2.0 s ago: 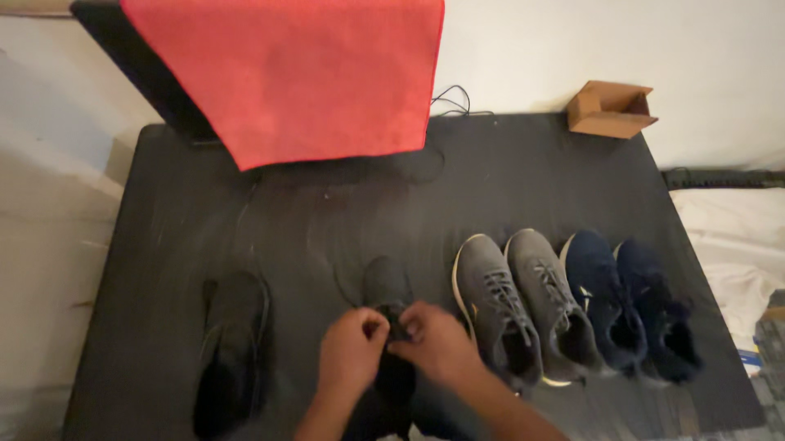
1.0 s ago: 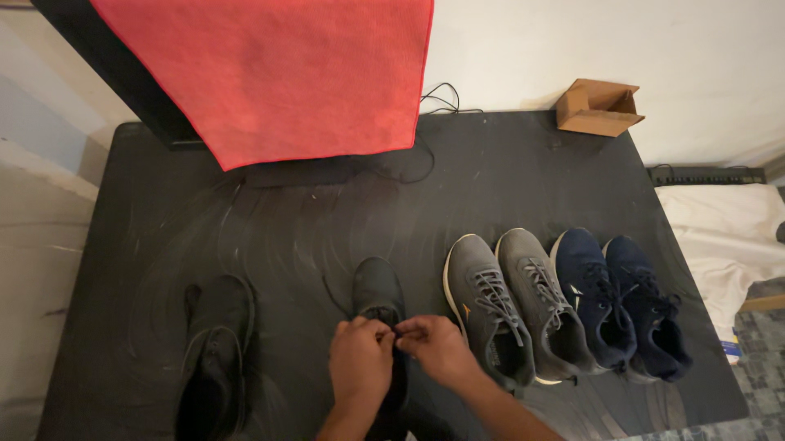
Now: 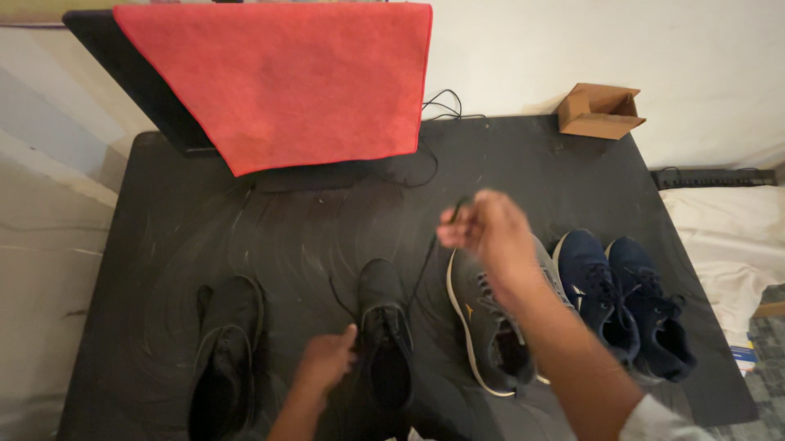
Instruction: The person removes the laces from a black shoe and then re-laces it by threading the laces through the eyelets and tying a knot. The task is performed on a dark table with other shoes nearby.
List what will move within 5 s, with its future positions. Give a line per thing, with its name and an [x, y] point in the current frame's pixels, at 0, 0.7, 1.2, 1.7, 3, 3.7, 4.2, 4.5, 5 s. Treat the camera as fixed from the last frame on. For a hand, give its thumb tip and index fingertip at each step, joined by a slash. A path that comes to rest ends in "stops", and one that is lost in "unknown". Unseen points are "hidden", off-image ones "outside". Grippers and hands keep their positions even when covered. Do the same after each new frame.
black shoelace: [423, 272] [374, 307] [376, 299] [391, 299] [378, 319] [384, 326] [368, 326] [365, 319] [369, 307]
left hand: [352, 328]/[352, 350] [359, 322]/[360, 319] [357, 287]/[362, 282] [406, 292]/[402, 287] [372, 321]/[367, 318] [354, 325]/[346, 326] [353, 324]/[345, 324] [352, 325]/[350, 322] [363, 285]/[355, 261]
right hand: [484, 196]/[471, 200] [392, 326]/[405, 331] [389, 319]/[389, 313] [384, 330]/[382, 331] [377, 346]/[384, 325] [415, 351]/[416, 345] [388, 333]/[382, 325] [377, 333]/[373, 315] [379, 321]/[380, 327]

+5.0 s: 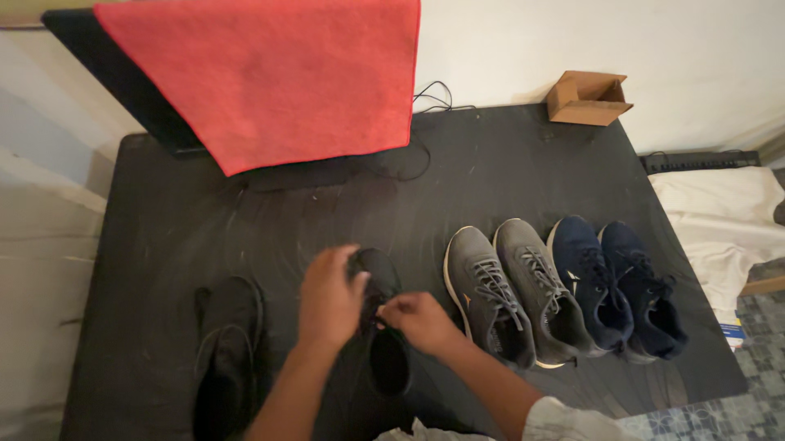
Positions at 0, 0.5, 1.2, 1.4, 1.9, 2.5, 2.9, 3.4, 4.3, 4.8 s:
black leather shoe: [384, 321] [384, 321] [384, 321] [384, 321] [384, 321] [384, 321] [388, 322] [407, 310] [419, 300] [419, 300]
black leather shoe: [228, 358] [228, 358] [228, 358] [228, 358] [228, 358] [228, 358] [228, 358] [228, 358] [215, 345] [220, 341]
black shoelace: [372, 300] [377, 304] [374, 306] [382, 308] [387, 316] [387, 326] [387, 307] [404, 298] [419, 292] [419, 292]
left hand: [365, 278]/[356, 254] [378, 316]/[375, 312] [372, 317]/[372, 312] [375, 319]/[373, 312] [377, 323]/[374, 316] [350, 321]/[345, 310] [382, 317]/[361, 311] [396, 338]/[386, 293] [232, 335]/[217, 324] [207, 376]/[180, 344]
right hand: [382, 313]/[383, 319] [384, 316]/[390, 300] [377, 330]/[385, 314] [398, 318]/[396, 306] [401, 318]/[404, 315] [422, 335]/[422, 324] [399, 348]/[406, 303] [432, 334]/[429, 291] [328, 335]/[341, 288] [217, 380]/[249, 350]

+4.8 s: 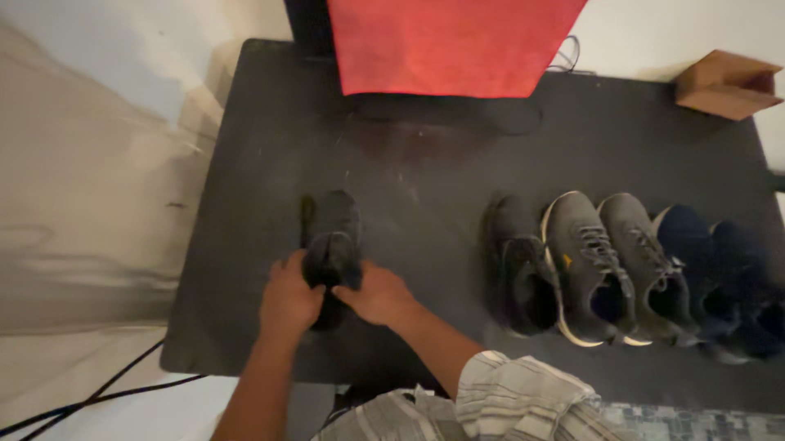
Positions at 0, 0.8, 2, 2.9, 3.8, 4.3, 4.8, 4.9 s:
black leather shoe: [331, 260] [405, 268] stops
black shoelace: [308, 220] [302, 226] [361, 202] [422, 147] [440, 189] [442, 186] [442, 194] [442, 197]
left hand: [321, 287]/[300, 253] [333, 246]/[325, 248] [373, 208]/[376, 208] [328, 210]/[327, 202] [379, 227]/[380, 221] [400, 228]/[398, 222] [393, 229]/[393, 230] [392, 232]/[393, 231]
right hand: [334, 292]/[356, 274] [421, 290]/[433, 286] [374, 205]/[369, 207] [532, 69]/[543, 67] [406, 224]/[403, 219] [404, 223]/[405, 222] [413, 250]/[419, 239] [413, 252]/[418, 239]

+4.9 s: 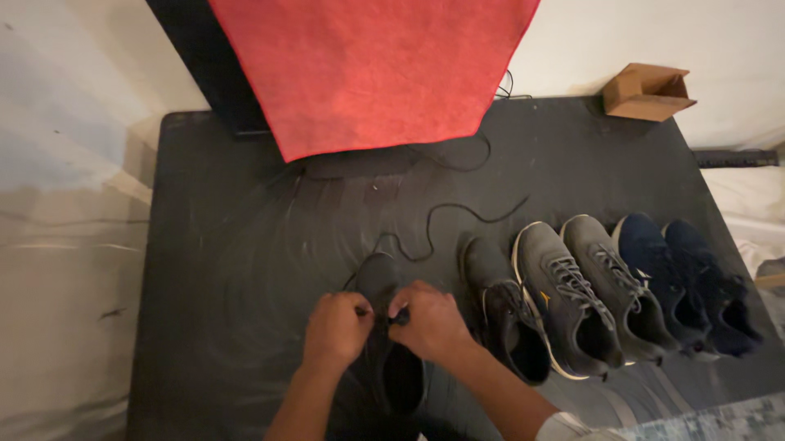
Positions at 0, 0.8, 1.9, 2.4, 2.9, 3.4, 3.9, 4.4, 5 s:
black leather shoe: [391, 331] [396, 332] [387, 333] [390, 334] [391, 348] stops
black shoelace: [411, 256] [413, 257] [409, 259] [420, 282] [396, 265] [394, 268] [387, 260] [408, 240] [400, 282]
left hand: [369, 312]/[368, 309] [377, 307]/[376, 310] [377, 326]/[372, 310] [381, 330]/[365, 336] [397, 383]/[388, 401] [397, 429]/[388, 425] outside outside [441, 330]/[443, 316]
right hand: [395, 330]/[398, 314] [397, 328]/[398, 303] [393, 327]/[390, 313] outside unknown

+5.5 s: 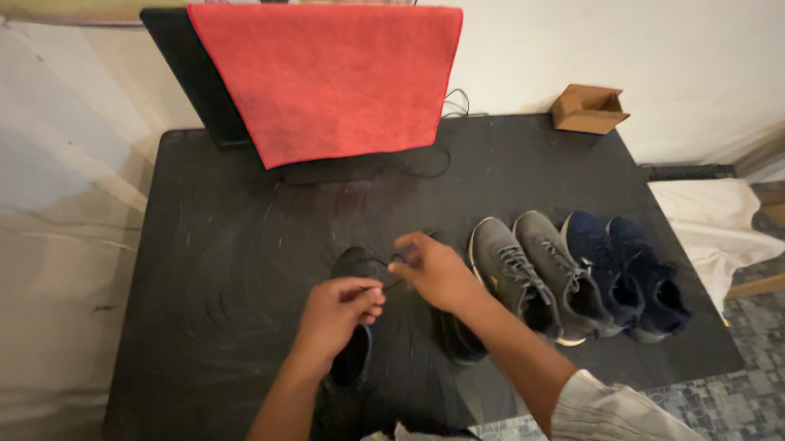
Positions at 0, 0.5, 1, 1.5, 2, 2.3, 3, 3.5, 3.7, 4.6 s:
black leather shoe: [353, 317] [353, 317] [353, 317] [356, 297] [360, 297] [362, 301] [366, 299] [365, 303] stops
black shoelace: [378, 266] [367, 273] [367, 275] [369, 267] [368, 269] [367, 268] [370, 273] [368, 279] [357, 267] [361, 293]
left hand: [376, 288]/[382, 283] [378, 273]/[383, 274] [363, 280]/[361, 279] [353, 304]/[352, 287] [358, 296]/[355, 288] [361, 298]/[360, 288] [361, 294]/[359, 284] [356, 288]/[354, 284] [331, 260]/[333, 263] [352, 302]/[353, 303]
right hand: [389, 265]/[391, 240] [369, 266]/[367, 275] [375, 276]/[374, 274] [375, 281]/[378, 281] [371, 276]/[374, 275] [370, 274]/[372, 273] [374, 279]/[375, 277] [372, 316]/[377, 268] [374, 322]/[385, 294] [387, 309]/[377, 304]

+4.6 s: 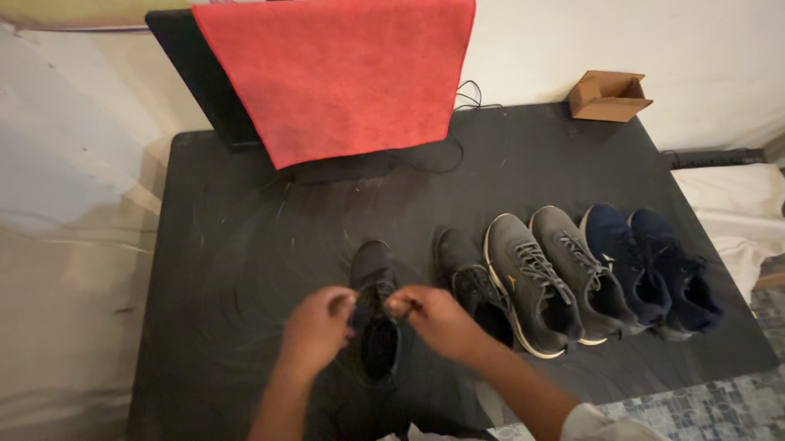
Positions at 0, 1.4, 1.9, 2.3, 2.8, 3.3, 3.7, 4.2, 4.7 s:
black shoelace: [373, 300] [409, 330] [394, 331] [403, 351] [383, 349] [391, 301] [381, 301] [386, 295] [403, 299]
left hand: [364, 310]/[365, 310] [370, 319]/[360, 286] [369, 317]/[358, 286] [368, 326]/[352, 298] [366, 338]/[351, 330] [390, 281]/[392, 307] [369, 276]/[369, 296] [356, 290]/[351, 309] [382, 292]/[385, 289]
right hand: [400, 317]/[390, 312] [405, 284]/[399, 269] [399, 340]/[409, 351] [410, 378]/[426, 366] [390, 365]/[398, 375] [387, 312]/[392, 321] [392, 313]/[393, 327] [414, 310]/[417, 316] [426, 309]/[431, 317]

